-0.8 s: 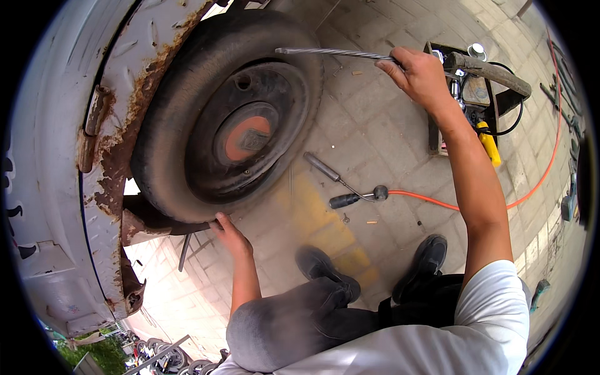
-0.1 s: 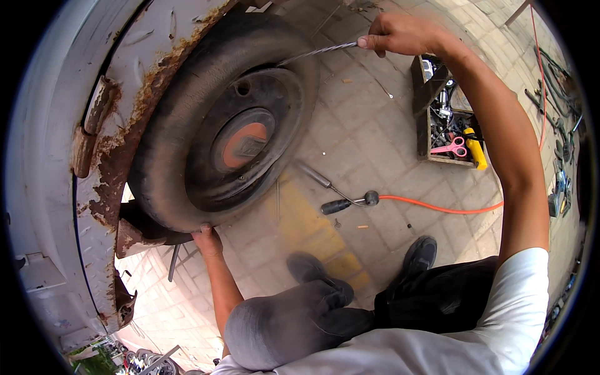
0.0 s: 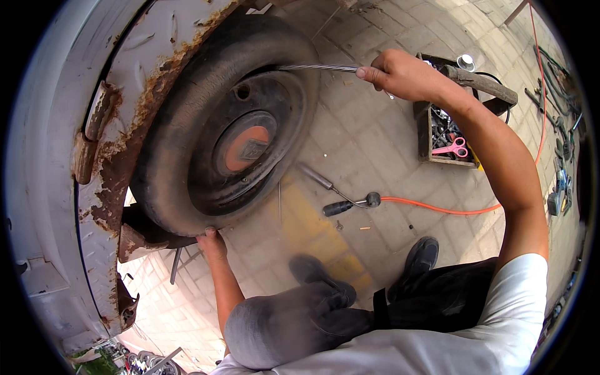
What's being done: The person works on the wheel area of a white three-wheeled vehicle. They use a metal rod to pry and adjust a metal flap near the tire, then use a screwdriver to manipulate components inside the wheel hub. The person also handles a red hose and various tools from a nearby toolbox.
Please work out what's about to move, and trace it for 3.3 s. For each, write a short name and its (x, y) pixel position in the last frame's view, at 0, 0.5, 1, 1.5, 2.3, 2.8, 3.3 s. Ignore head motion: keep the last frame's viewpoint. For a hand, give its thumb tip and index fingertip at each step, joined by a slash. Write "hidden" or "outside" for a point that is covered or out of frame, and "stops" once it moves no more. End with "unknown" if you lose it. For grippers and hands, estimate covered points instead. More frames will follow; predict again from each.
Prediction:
twisted metal pry rod: (352, 69) (291, 144) (335, 74) (364, 51) (329, 144) (326, 87) (365, 53)
left hand: (209, 233)/(193, 213) (218, 228)/(203, 214) (224, 226)/(208, 216) (210, 230)/(193, 215) (219, 230)/(213, 220) (228, 226)/(219, 221) (201, 239)/(186, 215)
right hand: (356, 72)/(387, 84) (290, 153)/(287, 168) (345, 80)/(357, 73) (382, 52)/(393, 54) (326, 146)/(328, 165) (333, 94)/(340, 88) (382, 58)/(391, 57)

